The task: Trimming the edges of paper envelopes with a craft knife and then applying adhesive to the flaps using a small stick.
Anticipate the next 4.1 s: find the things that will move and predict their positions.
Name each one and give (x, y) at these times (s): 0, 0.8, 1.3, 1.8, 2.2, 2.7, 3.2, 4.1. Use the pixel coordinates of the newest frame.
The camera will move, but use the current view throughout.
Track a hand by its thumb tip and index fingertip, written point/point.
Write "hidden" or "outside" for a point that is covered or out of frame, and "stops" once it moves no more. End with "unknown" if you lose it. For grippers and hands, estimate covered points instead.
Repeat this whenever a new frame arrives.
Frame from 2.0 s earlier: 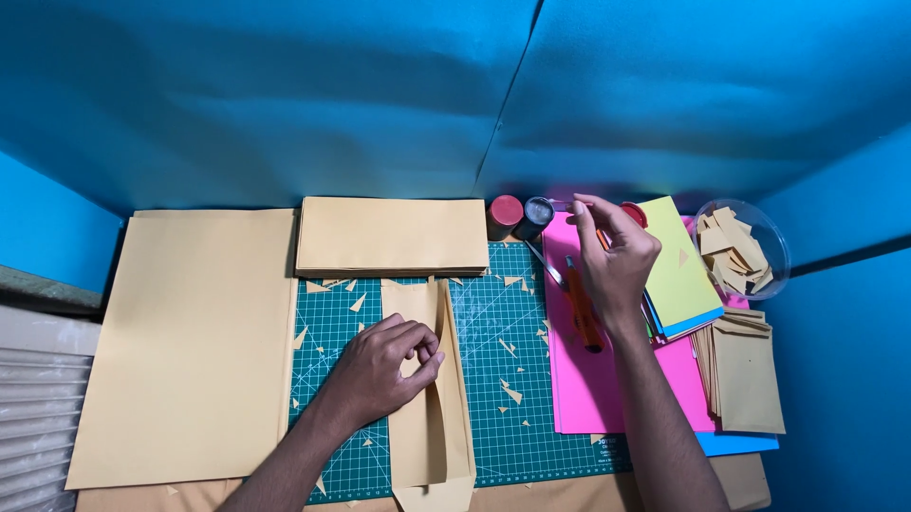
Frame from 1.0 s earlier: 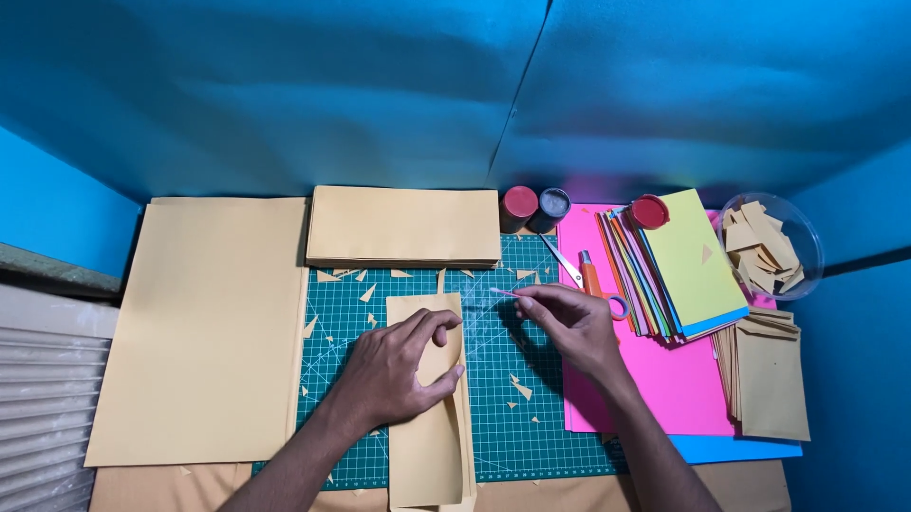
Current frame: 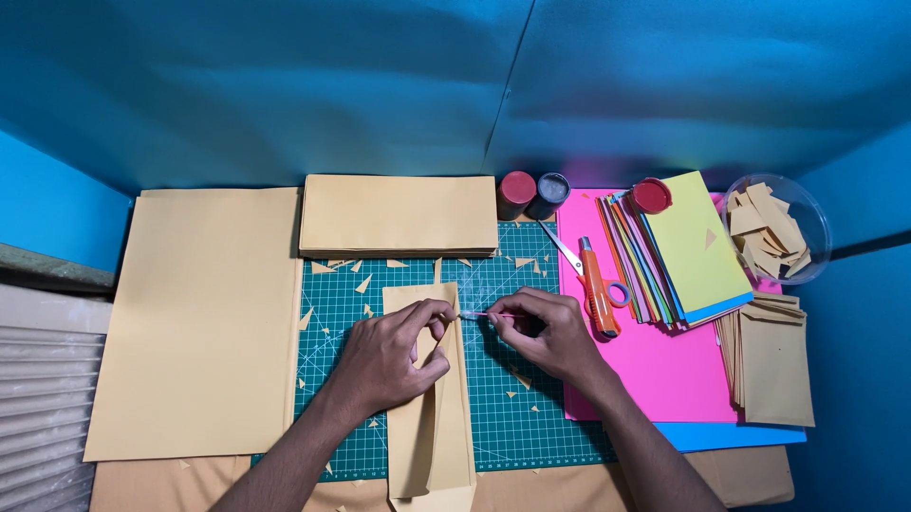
pink cotton swab glue stick: (491, 316) (485, 304) (483, 302) (481, 299) (481, 296) (482, 305) (480, 312) (482, 319)
right hand: (494, 315)/(488, 312) (486, 306)/(482, 299) (480, 302)/(479, 296) (480, 298)/(477, 291) (478, 297)/(476, 288) (477, 305)/(473, 300) (477, 308)/(474, 306) (478, 319)/(474, 316)

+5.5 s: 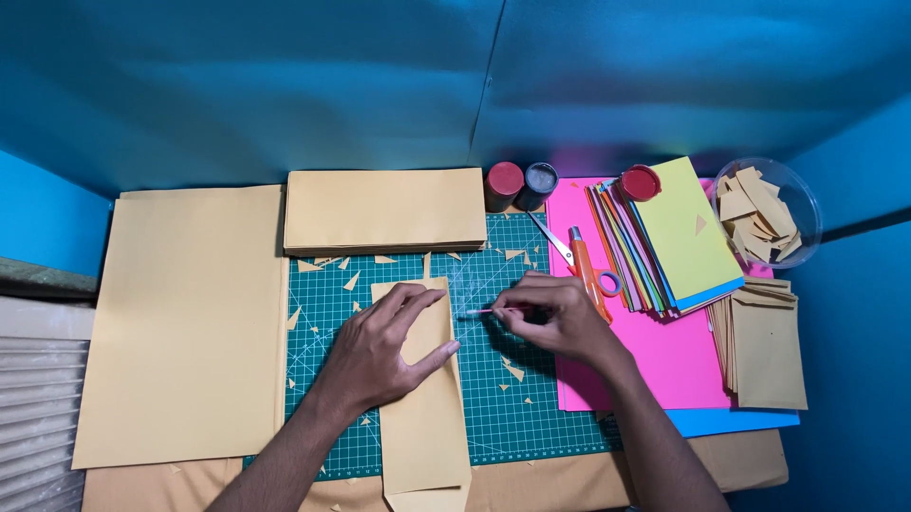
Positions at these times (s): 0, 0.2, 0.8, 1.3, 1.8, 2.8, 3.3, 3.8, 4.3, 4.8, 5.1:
long tan paper envelope: (420, 391) (419, 391) (420, 391) (408, 389) (408, 392) (392, 371) stops
pink cotton swab glue stick: (492, 310) (493, 307) (497, 301) (500, 298) (498, 298) (498, 297) (492, 306) (490, 322) (478, 329) stops
left hand: (448, 340)/(445, 295) (438, 323)/(445, 287) (439, 348)/(447, 304) (416, 347)/(448, 329) (445, 335)/(452, 284) (449, 372)/(444, 307) (421, 362)/(430, 340) (417, 376)/(433, 336) (419, 357)/(420, 333) stops
right hand: (497, 310)/(487, 308) (495, 309)/(487, 309) (499, 306)/(495, 297) (501, 303)/(497, 294) (499, 304)/(495, 297) (502, 300)/(497, 297) (496, 313)/(489, 304) (495, 326)/(489, 317) (484, 328)/(478, 326) stops

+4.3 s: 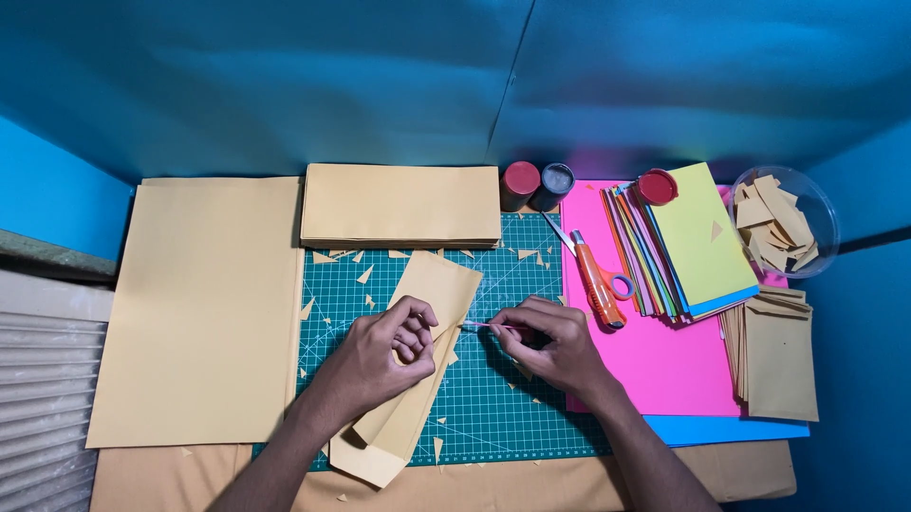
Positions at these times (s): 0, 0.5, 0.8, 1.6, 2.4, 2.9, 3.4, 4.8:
pink cotton swab glue stick: (490, 326) (486, 323) (484, 324) (483, 328) (482, 335) (479, 338) (480, 337) (475, 356)
right hand: (496, 326)/(490, 323) (490, 321)/(484, 316) (489, 325)/(484, 321) (487, 327)/(484, 327) (487, 334)/(482, 333) (483, 339)/(480, 342) (485, 337)/(483, 339) (475, 353)/(478, 361)

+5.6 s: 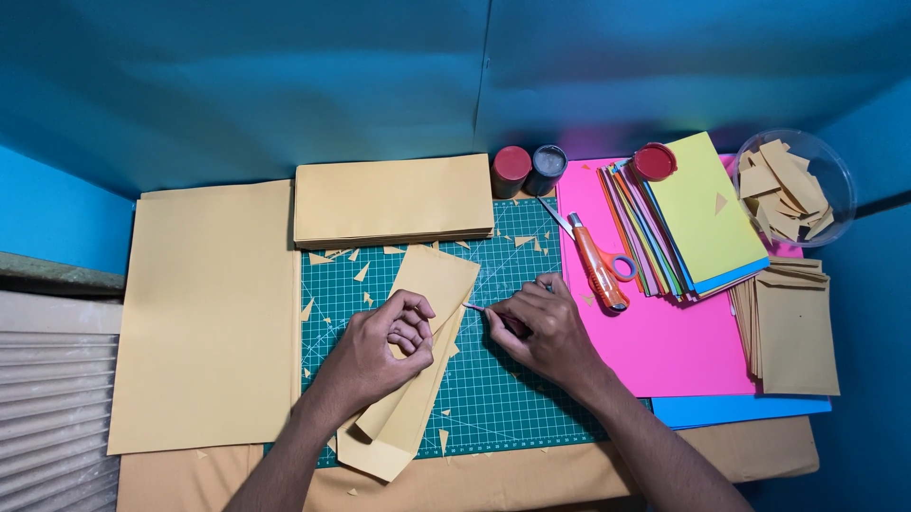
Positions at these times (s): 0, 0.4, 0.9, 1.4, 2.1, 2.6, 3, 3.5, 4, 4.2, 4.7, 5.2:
pink cotton swab glue stick: (485, 310) (475, 342) (469, 361) (500, 343) (515, 318) (523, 301) (594, 200) (568, 153) (564, 157) (564, 157) (585, 153) (586, 152)
left hand: (429, 346)/(428, 320) (431, 346)/(428, 320) (429, 346)/(428, 320) (436, 340)/(440, 323) (452, 365)/(463, 315) (442, 386)/(452, 336) (435, 356)/(438, 341) (422, 347)/(409, 336) (423, 351)/(427, 341) (448, 373)/(416, 359) (434, 380)/(422, 380) (427, 371)/(420, 382)
right hand: (490, 309)/(488, 313) (475, 340)/(480, 346) (467, 361)/(479, 371) (497, 340)/(502, 353) (512, 320)/(515, 318) (524, 302)/(525, 303) (599, 203)/(599, 193) (562, 158)/(569, 151) (552, 161)/(552, 148) (552, 160)/(553, 146) (599, 152)/(594, 141) (596, 146)/(589, 143)

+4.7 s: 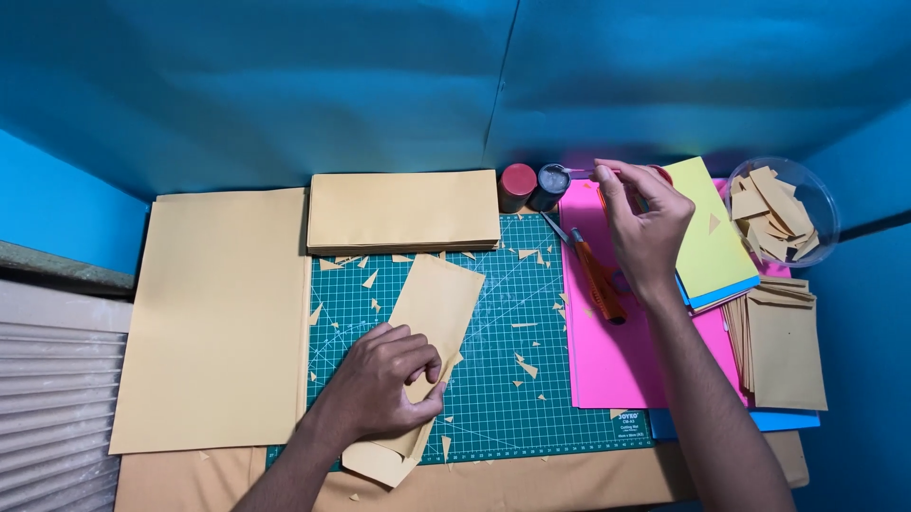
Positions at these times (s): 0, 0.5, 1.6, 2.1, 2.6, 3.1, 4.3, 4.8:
pink cotton swab glue stick: (589, 171) (591, 170) (481, 357) (479, 364) (481, 357) (474, 376) (470, 386) (471, 383)
right hand: (603, 170)/(599, 160) (600, 165)/(593, 162) (488, 354)/(481, 353) (484, 362)/(478, 362) (483, 356)/(479, 356) (476, 373)/(473, 374) (473, 383)/(468, 387) (473, 382)/(472, 385)

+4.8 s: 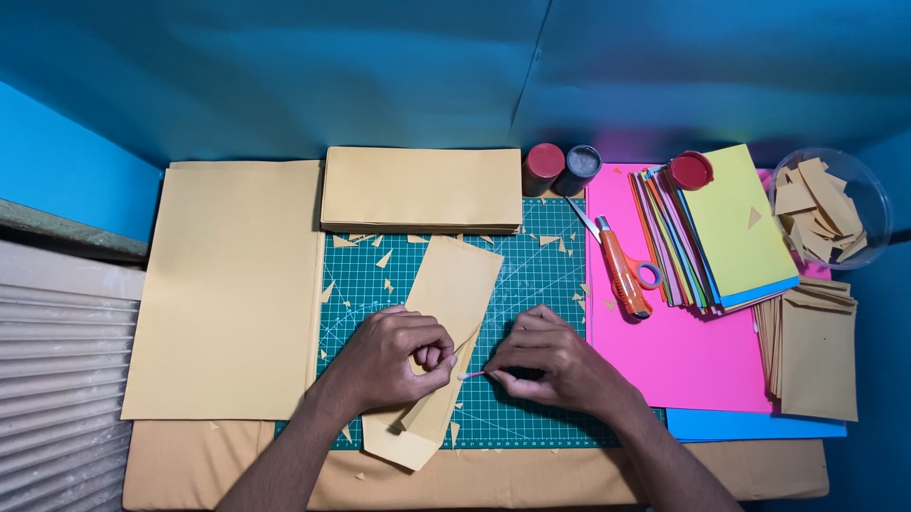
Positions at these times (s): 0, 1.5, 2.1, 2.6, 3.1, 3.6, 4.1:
pink cotton swab glue stick: (484, 373) (485, 370) (473, 399) (475, 389) (466, 407) (461, 423) (460, 420)
right hand: (487, 371)/(485, 374) (488, 370)/(486, 373) (476, 404)/(469, 397) (481, 396)/(475, 387) (472, 413)/(467, 406) (463, 424)/(461, 421) (465, 421)/(463, 418)

